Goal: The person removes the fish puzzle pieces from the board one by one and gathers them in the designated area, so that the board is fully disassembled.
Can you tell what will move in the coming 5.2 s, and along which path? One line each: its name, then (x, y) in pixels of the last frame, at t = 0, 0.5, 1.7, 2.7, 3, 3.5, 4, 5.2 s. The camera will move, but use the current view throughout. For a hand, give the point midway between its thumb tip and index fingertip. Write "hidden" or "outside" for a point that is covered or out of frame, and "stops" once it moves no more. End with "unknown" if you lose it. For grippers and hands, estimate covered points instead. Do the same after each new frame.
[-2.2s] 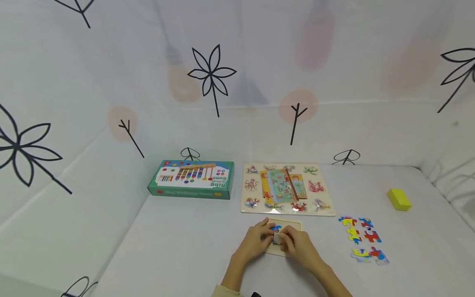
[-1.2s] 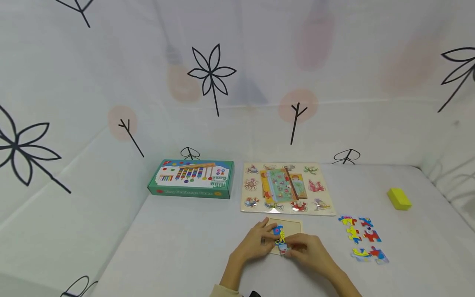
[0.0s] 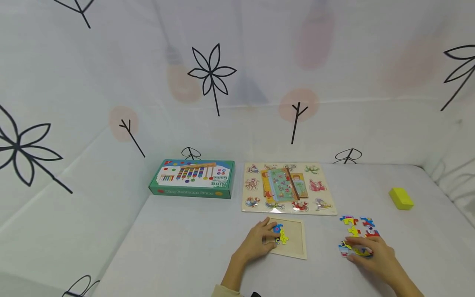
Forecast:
right hand: (355, 251) (358, 251) (355, 250) (287, 237) (283, 237) (281, 234) (283, 237) (289, 235)

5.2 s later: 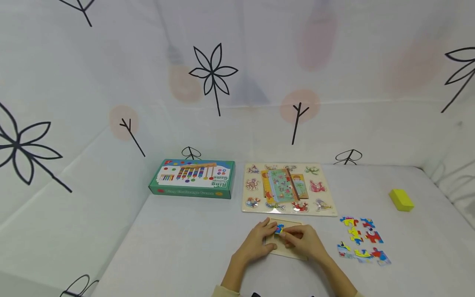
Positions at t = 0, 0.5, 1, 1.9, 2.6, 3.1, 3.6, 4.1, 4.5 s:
yellow fish-eye puzzle piece: (281, 233) (281, 236) (284, 235) (283, 232) (282, 229) (282, 225) (295, 223) (332, 227) (338, 230)
right hand: (289, 235) (291, 238) (292, 236) (291, 233) (290, 228) (292, 225) (304, 224) (339, 228) (347, 231)

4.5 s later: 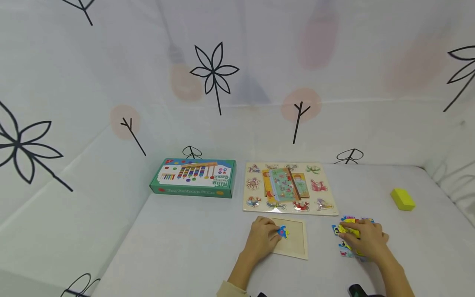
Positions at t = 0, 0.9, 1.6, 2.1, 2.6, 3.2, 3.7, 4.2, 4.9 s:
blue corner puzzle piece: (284, 232) (284, 232) (283, 232) (283, 231) (283, 232) (304, 223) (330, 223) stops
right hand: (349, 231) (350, 238) (310, 225) (293, 233) (293, 237) (315, 226) (343, 226) (334, 227) (335, 226)

